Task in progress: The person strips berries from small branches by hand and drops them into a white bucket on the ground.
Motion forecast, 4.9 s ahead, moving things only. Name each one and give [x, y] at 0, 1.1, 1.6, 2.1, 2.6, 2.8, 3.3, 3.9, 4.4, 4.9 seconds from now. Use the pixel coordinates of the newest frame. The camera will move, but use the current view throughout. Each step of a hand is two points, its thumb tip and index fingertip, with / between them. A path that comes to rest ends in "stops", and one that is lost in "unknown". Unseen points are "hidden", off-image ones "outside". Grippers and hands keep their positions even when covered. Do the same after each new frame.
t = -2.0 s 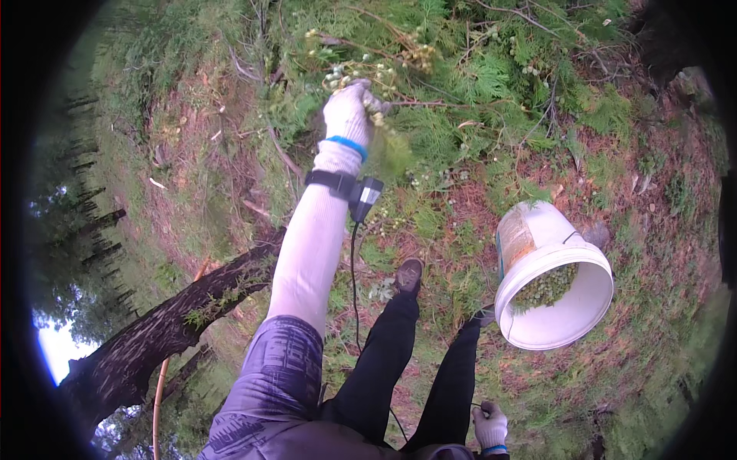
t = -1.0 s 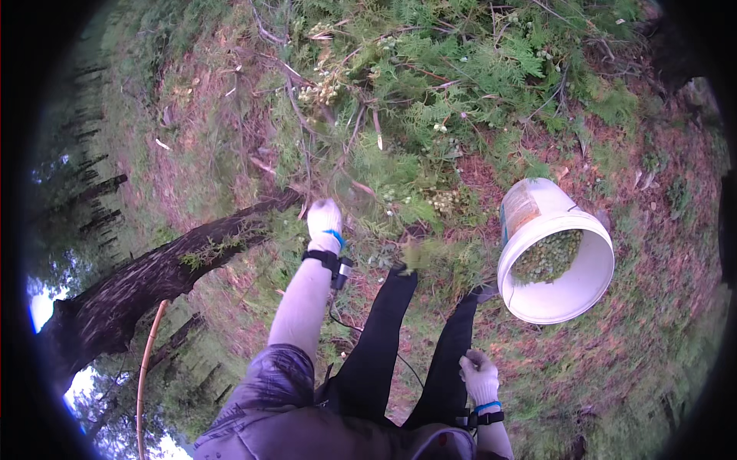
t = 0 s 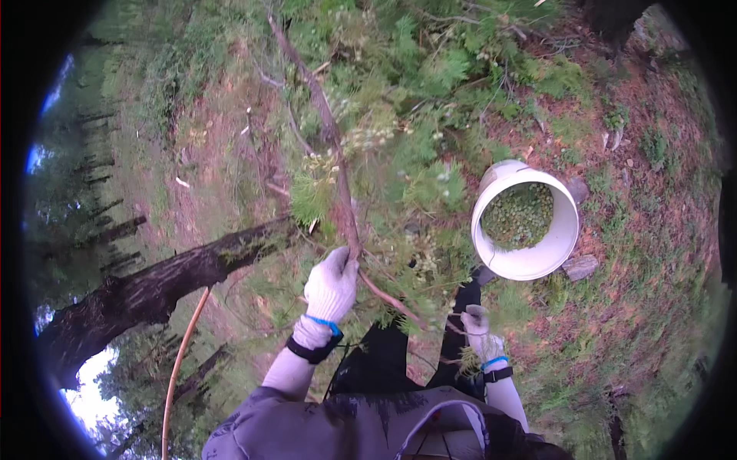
large forked conifer branch: [347, 207] [351, 169] [332, 218] [364, 247] [456, 288] [445, 298] [453, 261] [447, 271] [456, 277] [447, 311]
small forked conifer branch: hidden [383, 155] [397, 169] hidden hidden hidden [424, 194] stops
left hand: [355, 264]/[349, 254] [367, 214]/[359, 205] [333, 244]/[336, 241] [361, 319]/[360, 289] [430, 384]/[420, 336] [413, 365]/[412, 301] [472, 282]/[473, 268] [461, 284]/[467, 262] [468, 288]/[475, 268] [456, 324]/[463, 305]
right hand: [465, 316]/[469, 310] [382, 167]/[382, 169] [494, 135]/[485, 137] [566, 328]/[567, 326] [513, 312]/[517, 296] [514, 331]/[521, 311] [500, 260]/[498, 250] [546, 252]/[511, 254] [505, 258]/[523, 264] [533, 201]/[530, 215]

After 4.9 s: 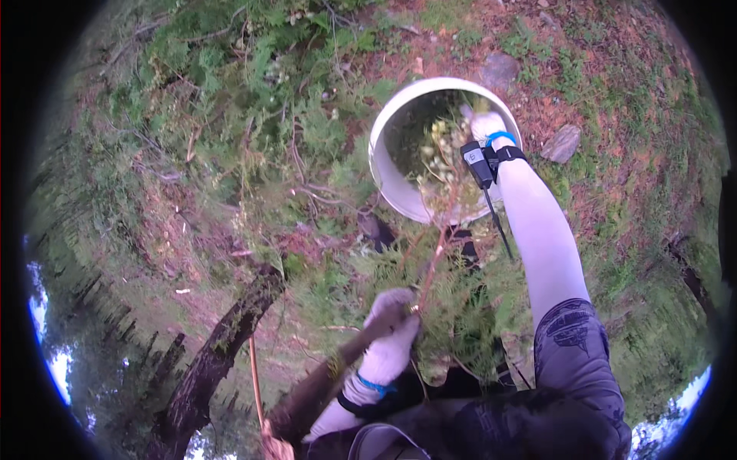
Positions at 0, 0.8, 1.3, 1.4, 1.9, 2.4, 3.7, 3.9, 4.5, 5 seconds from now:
large forked conifer branch: [394, 313] [365, 338] [351, 334] [361, 333] [336, 351] [355, 302] [229, 340] [210, 365] [191, 349] [227, 366]
left hand: [413, 320]/[409, 297] [387, 346]/[375, 320] [369, 341]/[356, 313] [378, 345]/[368, 316] [353, 364]/[333, 339] [367, 316]/[346, 278] [233, 372]/[253, 342] [223, 357]/[246, 330] [196, 373]/[206, 345] [235, 362]/[251, 358]
right hand: [455, 115]/[463, 130] [412, 131]/[431, 146] [455, 174]/[463, 152] [409, 215]/[404, 186] [448, 128]/[460, 98] [438, 204]/[432, 207] [466, 233]/[481, 198] [389, 346]/[382, 286] [463, 217]/[460, 163] outside

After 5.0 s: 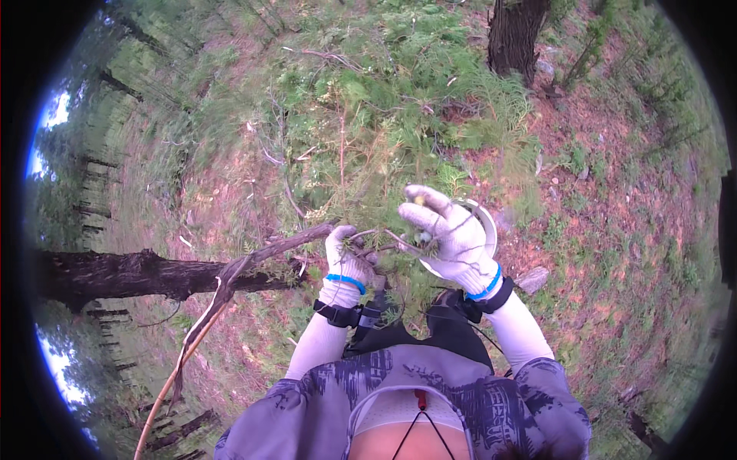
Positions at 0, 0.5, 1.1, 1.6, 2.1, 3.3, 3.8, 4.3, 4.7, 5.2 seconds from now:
large forked conifer branch: [334, 228] [331, 185] [313, 189] [309, 201] [252, 323] hidden hidden hidden hidden hidden
leafy conifer branch with berry clusters: hidden hidden hidden hidden hidden [328, 201] [351, 182] [366, 208] [420, 205] [475, 181]
left hand: [346, 225]/[349, 233] [343, 190]/[346, 191] [327, 202]/[330, 202] [322, 229]/[329, 229] [263, 338]/[265, 338] [315, 238]/[312, 234] [339, 185]/[339, 190] [344, 248]/[345, 243] [391, 242]/[407, 236] [459, 229]/[465, 218]
right hand: [409, 244]/[407, 198] [400, 292]/[418, 288] [503, 211]/[501, 186] [431, 148]/[428, 138] [453, 259]/[462, 230] [392, 305]/[399, 299] [387, 333]/[394, 330] [398, 272]/[401, 269] [443, 217]/[456, 202] [459, 168]/[467, 133]

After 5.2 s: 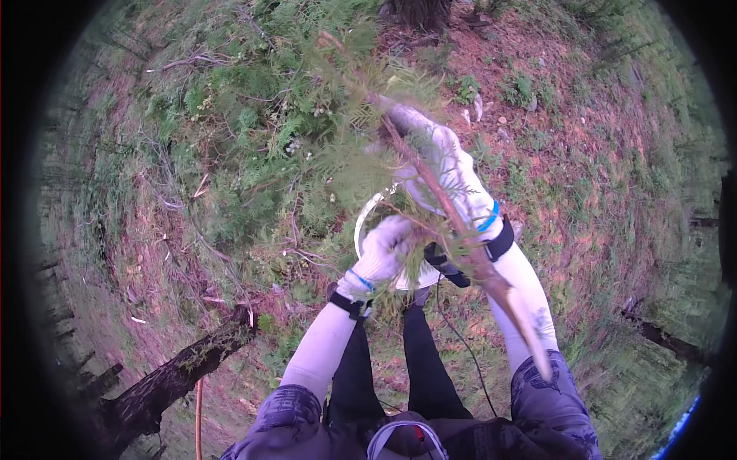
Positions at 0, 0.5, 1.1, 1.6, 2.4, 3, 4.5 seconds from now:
leafy conifer branch with berry clusters: [415, 172] [379, 274] [401, 284] [408, 284] [384, 290] [372, 295] [376, 294]
left hand: [407, 235]/[410, 217] [375, 323]/[350, 283] [405, 310]/[383, 282] [423, 315]/[398, 272] [378, 331]/[377, 324] [386, 351]/[378, 317] [372, 322]/[367, 304]
right hand: [386, 167]/[384, 102] [371, 299]/[379, 280] [462, 290]/[435, 287] [429, 275]/[437, 273] [413, 235]/[420, 233] [371, 250]/[387, 246] [376, 278]/[386, 277]

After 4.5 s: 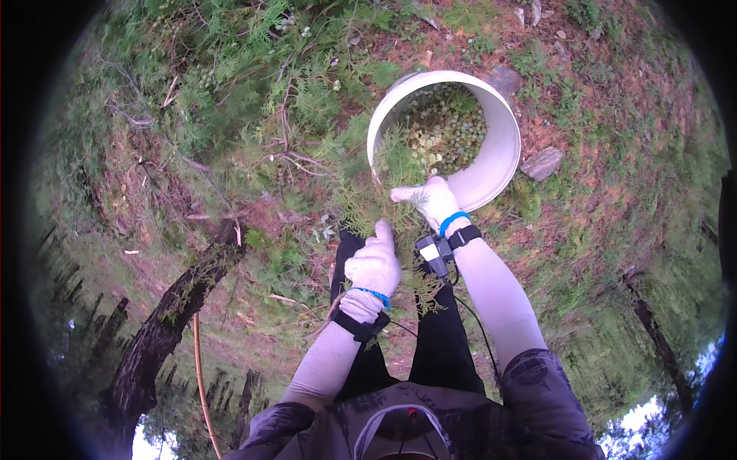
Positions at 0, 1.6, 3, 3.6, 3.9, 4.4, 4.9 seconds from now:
leafy conifer branch with berry clusters: [391, 219] [380, 264] hidden hidden hidden hidden hidden
small forked conifer branch: [302, 162] [302, 162] [267, 148] [259, 180] [288, 120] [402, 220] [320, 226]
left hand: [383, 253]/[378, 228] [362, 325]/[365, 300] [287, 264]/[277, 257] [232, 204]/[231, 186] [301, 179]/[284, 156] [413, 262]/[411, 261] [310, 301]/[301, 295]
right hand: [392, 195]/[404, 193] [449, 123]/[455, 128] [292, 183]/[300, 171] [316, 264]/[320, 226] [358, 244]/[379, 201] [445, 155]/[439, 154] [449, 151]/[441, 159]

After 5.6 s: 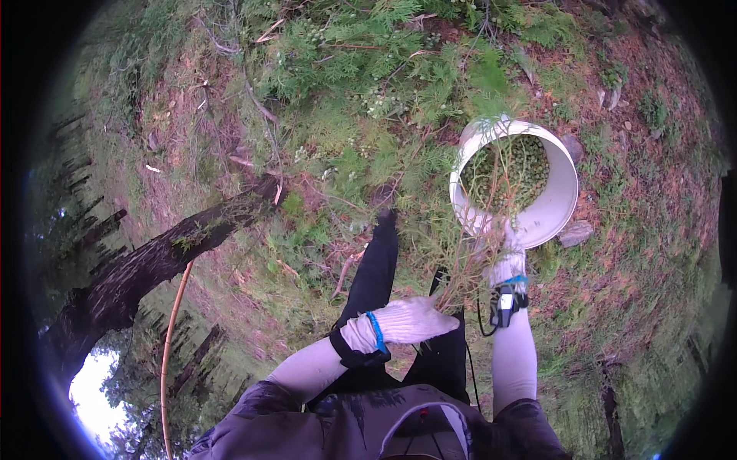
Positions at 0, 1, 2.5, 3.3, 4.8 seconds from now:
thin curved conifer branch: hidden [413, 178] [405, 239] [486, 217] [417, 213]
left hand: [446, 346]/[460, 317] [361, 187]/[369, 191] [389, 285]/[395, 276] [463, 332]/[498, 281] [379, 234]/[376, 219]
right hand: [522, 219]/[511, 219] [382, 238]/[389, 233] [523, 214]/[514, 219] [451, 213]/[454, 212] [441, 217]/[444, 164]

